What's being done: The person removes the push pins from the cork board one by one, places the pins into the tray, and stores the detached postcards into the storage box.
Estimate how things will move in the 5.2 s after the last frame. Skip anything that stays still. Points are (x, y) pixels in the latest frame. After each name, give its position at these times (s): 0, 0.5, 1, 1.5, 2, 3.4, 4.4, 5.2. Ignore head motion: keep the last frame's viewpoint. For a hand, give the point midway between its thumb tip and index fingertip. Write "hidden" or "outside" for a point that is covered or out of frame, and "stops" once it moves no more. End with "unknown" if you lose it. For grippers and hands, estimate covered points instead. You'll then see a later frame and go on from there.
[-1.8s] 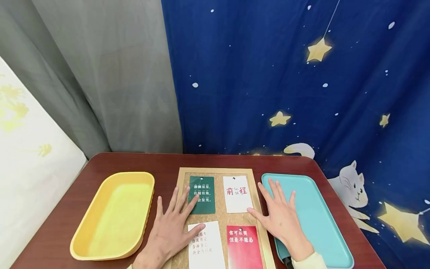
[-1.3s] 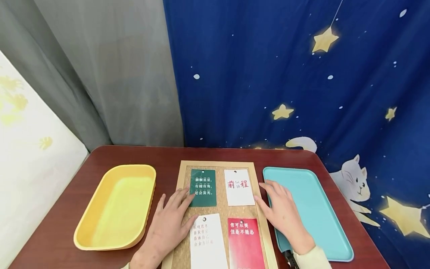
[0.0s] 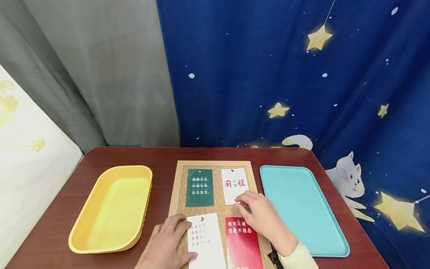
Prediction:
left hand: (190, 241) (192, 248) stops
right hand: (232, 206) (223, 212) (217, 216) (211, 218) (207, 218) (199, 220) stops

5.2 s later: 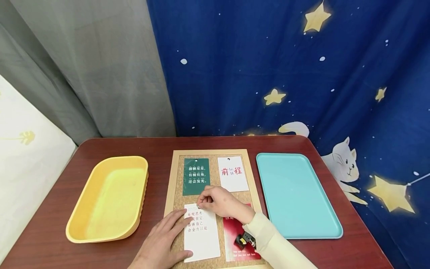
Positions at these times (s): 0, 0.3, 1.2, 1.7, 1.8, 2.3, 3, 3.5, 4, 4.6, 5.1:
small metal push pin: (198, 207) (199, 207) (199, 207) (199, 208) (199, 208) (199, 207) (199, 207) (199, 206) (206, 194) (213, 192) (223, 186)
right hand: (195, 207) (195, 207) (195, 207) (195, 207) (195, 207) (196, 207) (196, 206) (196, 204) (203, 195) (210, 193) (220, 186)

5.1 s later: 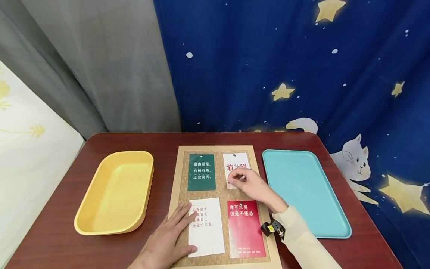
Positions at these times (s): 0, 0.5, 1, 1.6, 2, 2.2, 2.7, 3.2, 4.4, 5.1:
small metal push pin: (228, 182) (240, 179) (252, 177) (261, 177) (266, 177) (267, 176) (272, 178) (276, 181) stops
right hand: (225, 183) (238, 179) (249, 175) (258, 175) (263, 175) (265, 176) (269, 177) (273, 179) stops

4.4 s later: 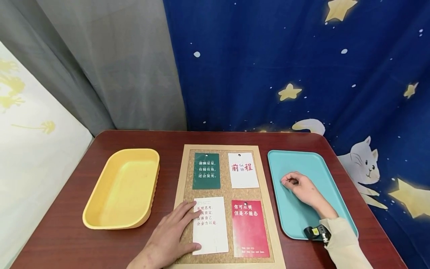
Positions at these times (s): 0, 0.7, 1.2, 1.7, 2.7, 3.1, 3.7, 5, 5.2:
left hand: (199, 229) (198, 229) (196, 225) (196, 224) (196, 224) (196, 223) (196, 224) (191, 210) (192, 208)
right hand: (279, 182) (279, 182) (277, 180) (266, 183) (259, 185) stops

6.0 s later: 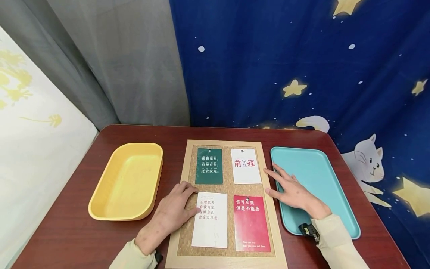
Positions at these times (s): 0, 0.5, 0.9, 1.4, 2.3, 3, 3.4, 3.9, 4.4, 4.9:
white postcard with four lines of red text: (210, 219) (210, 218) (210, 218) (211, 216) (210, 207) (206, 203) (204, 202) (202, 198) (198, 196) (194, 193)
left hand: (195, 201) (195, 201) (195, 200) (195, 198) (192, 191) (191, 187) (191, 189) (190, 190) (186, 189) (182, 185)

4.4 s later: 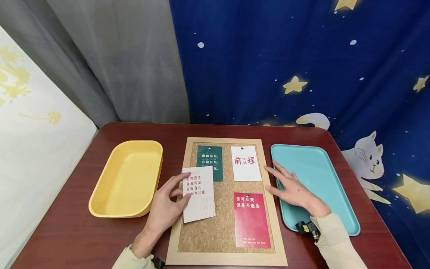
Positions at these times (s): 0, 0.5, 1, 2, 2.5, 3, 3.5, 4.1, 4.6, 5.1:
white postcard with four lines of red text: (198, 194) (194, 190) (185, 187) (159, 179) (151, 178) (141, 177) (131, 176) (130, 180) (133, 184) (137, 185)
left hand: (186, 186) (182, 182) (171, 178) (142, 167) (134, 165) (124, 164) (113, 163) (115, 167) (122, 172) (126, 177)

